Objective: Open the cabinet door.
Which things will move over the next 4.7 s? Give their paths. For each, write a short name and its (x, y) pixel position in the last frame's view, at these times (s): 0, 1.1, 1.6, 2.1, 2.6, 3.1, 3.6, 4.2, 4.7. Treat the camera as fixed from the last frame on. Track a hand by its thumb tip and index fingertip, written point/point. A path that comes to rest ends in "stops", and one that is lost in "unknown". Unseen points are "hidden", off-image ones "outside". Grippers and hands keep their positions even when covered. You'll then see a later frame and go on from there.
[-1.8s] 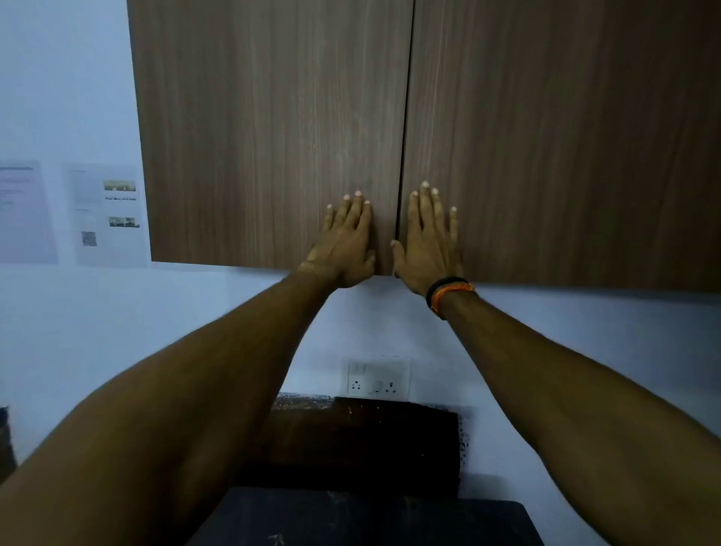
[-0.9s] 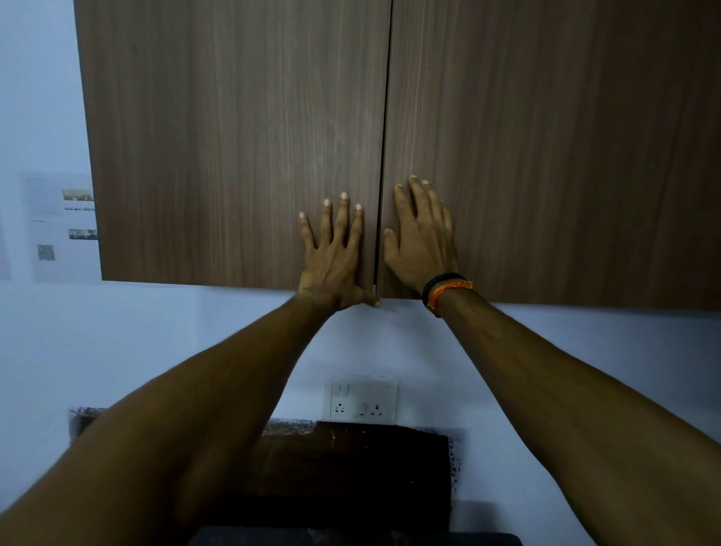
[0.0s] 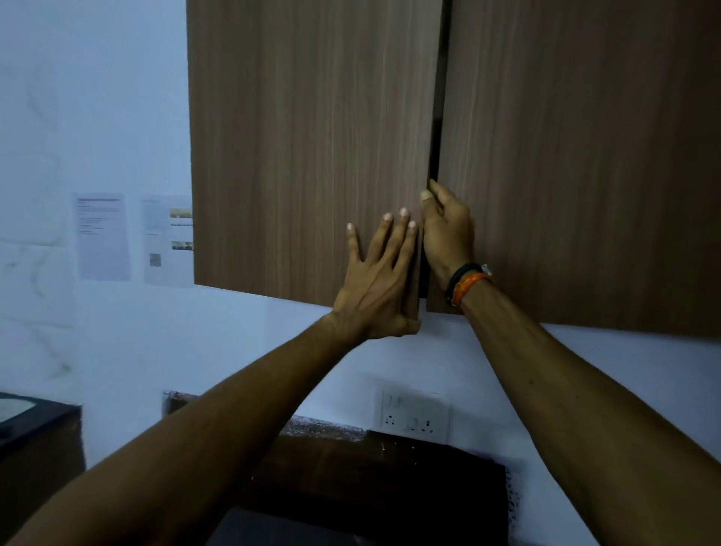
wooden cabinet door with white inside: (313, 146) (151, 82) (29, 95) (15, 71) (7, 79) outside outside outside hidden
wooden cabinet door with white inside: (577, 160) (577, 160) (577, 160) (577, 160) (577, 160) (577, 160) (577, 160) (577, 160) (529, 126)
left hand: (427, 320)/(406, 225) (151, 301)/(106, 174) outside outside outside (40, 295)/(41, 208) (358, 311)/(355, 256) (455, 257)/(431, 228) (461, 261)/(460, 234)
right hand: (426, 195)/(429, 181) (119, 51)/outside outside outside outside (155, 243)/(145, 191) (408, 235)/(414, 184) (480, 235)/(494, 185) (461, 205)/(519, 161)

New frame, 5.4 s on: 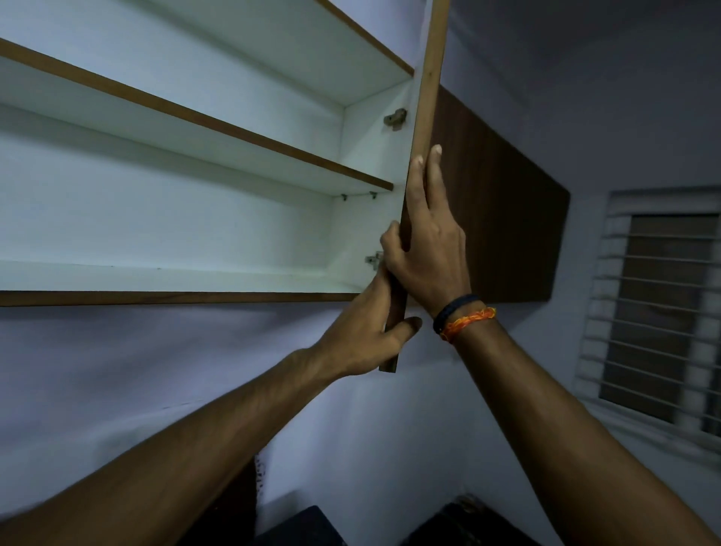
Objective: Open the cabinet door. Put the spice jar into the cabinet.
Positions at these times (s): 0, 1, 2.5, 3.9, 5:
wooden cabinet door with white inside: (420, 169) (500, 194) (511, 230) hidden hidden
left hand: (422, 319)/(406, 253) (560, 351)/(549, 283) (417, 345)/(423, 291) outside outside
right hand: (395, 225)/(417, 158) (571, 266)/(579, 221) (453, 303)/(459, 262) outside/(145, 501) outside

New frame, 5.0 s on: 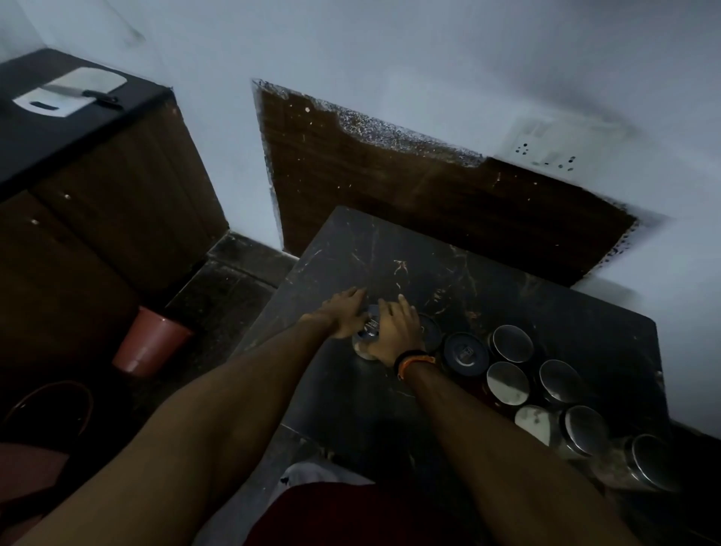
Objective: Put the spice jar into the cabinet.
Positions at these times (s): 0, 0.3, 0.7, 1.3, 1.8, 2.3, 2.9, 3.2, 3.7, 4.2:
gray-lidded jar labeled Garam Masala: (370, 333) (370, 331) (369, 317) (416, 278) (483, 264) (524, 255) (526, 251) (555, 206) outside outside
left hand: (370, 315)/(365, 287) (358, 318)/(348, 292) (348, 283)/(351, 290) (392, 268)/(414, 277) (470, 273)/(455, 253) (506, 275)/(500, 240) (528, 291)/(508, 222) (548, 253)/(531, 175) (663, 35)/outside outside
right hand: (355, 342)/(383, 299) (349, 342)/(381, 299) (356, 328)/(378, 284) (425, 288)/(437, 246) (496, 249)/(529, 235) (566, 246)/(542, 230) (569, 223)/(556, 214) (608, 170)/(586, 161) outside outside

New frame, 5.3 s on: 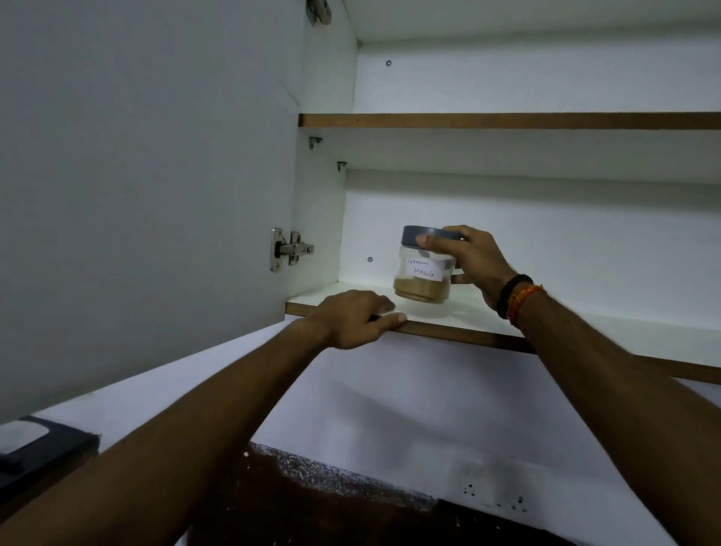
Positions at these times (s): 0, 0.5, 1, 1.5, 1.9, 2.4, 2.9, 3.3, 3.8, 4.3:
gray-lidded jar labeled Garam Masala: (427, 265) (400, 272) (377, 267) (369, 266) stops
left hand: (404, 313)/(392, 302) (395, 313)/(394, 302) (392, 312)/(392, 301) (391, 312)/(391, 298) (391, 313)/(390, 300) (394, 314)/(392, 305) (395, 316)/(391, 315) (412, 420)/(414, 368) outside outside
right hand: (422, 239)/(431, 237) (390, 252)/(407, 249) (367, 250)/(384, 258) (362, 253)/(381, 248) (360, 253)/(377, 248) (382, 246)/(399, 243) (407, 282)/(415, 279) (458, 388)/(449, 372) outside outside

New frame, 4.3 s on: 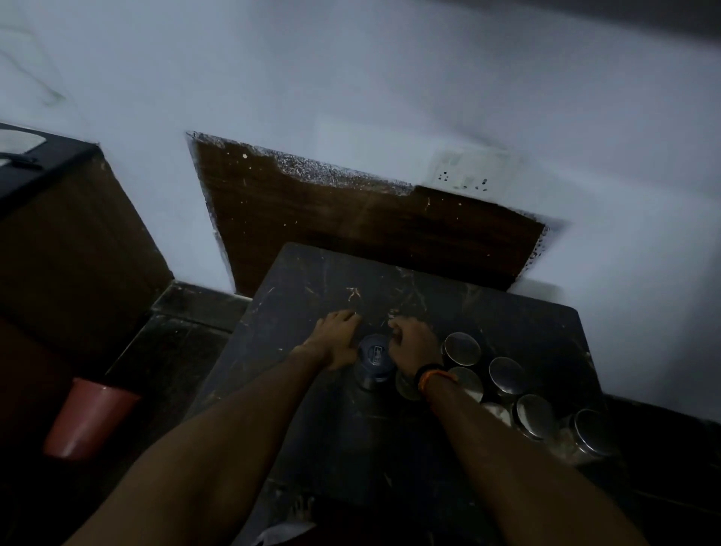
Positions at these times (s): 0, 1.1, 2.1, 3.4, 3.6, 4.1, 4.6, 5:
gray-lidded jar labeled Black Pepper: (375, 360) (364, 342) (406, 299) (491, 69) (510, 3) outside outside outside
left hand: (360, 351)/(359, 315) (326, 343)/(339, 349) (391, 328)/(388, 303) (461, 109)/(451, 87) (475, 55)/(462, 25) outside outside outside
right hand: (395, 340)/(391, 326) (353, 359)/(376, 317) (417, 287)/(430, 268) (513, 37)/(520, 8) outside outside outside outside

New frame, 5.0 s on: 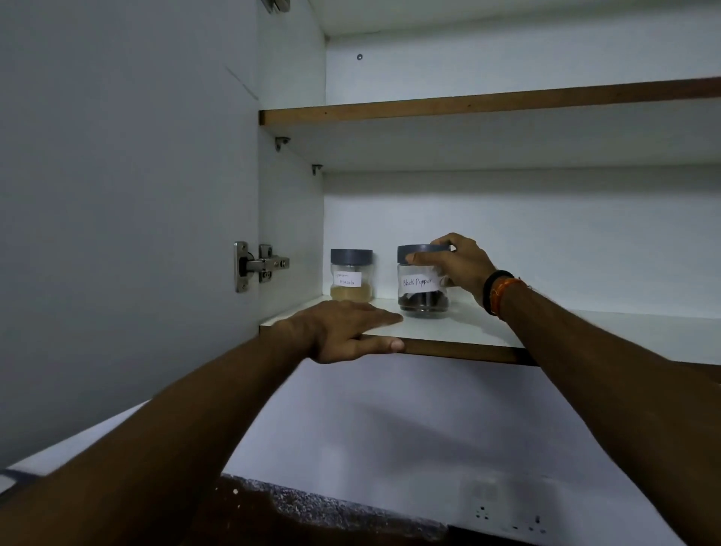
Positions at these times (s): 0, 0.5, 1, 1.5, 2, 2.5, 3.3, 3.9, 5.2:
gray-lidded jar labeled Black Pepper: (422, 280) (404, 280) (398, 278) (397, 278) (399, 281) (399, 281) (399, 281) hidden hidden
left hand: (397, 341)/(399, 316) (396, 339)/(397, 317) (394, 339)/(394, 317) (396, 337)/(394, 316) (399, 342)/(395, 318) (404, 362)/(415, 329) outside outside outside
right hand: (409, 259)/(427, 253) (395, 264)/(405, 257) (391, 263)/(398, 256) (392, 260)/(404, 247) (415, 271)/(423, 259) (463, 331)/(464, 316) outside outside outside

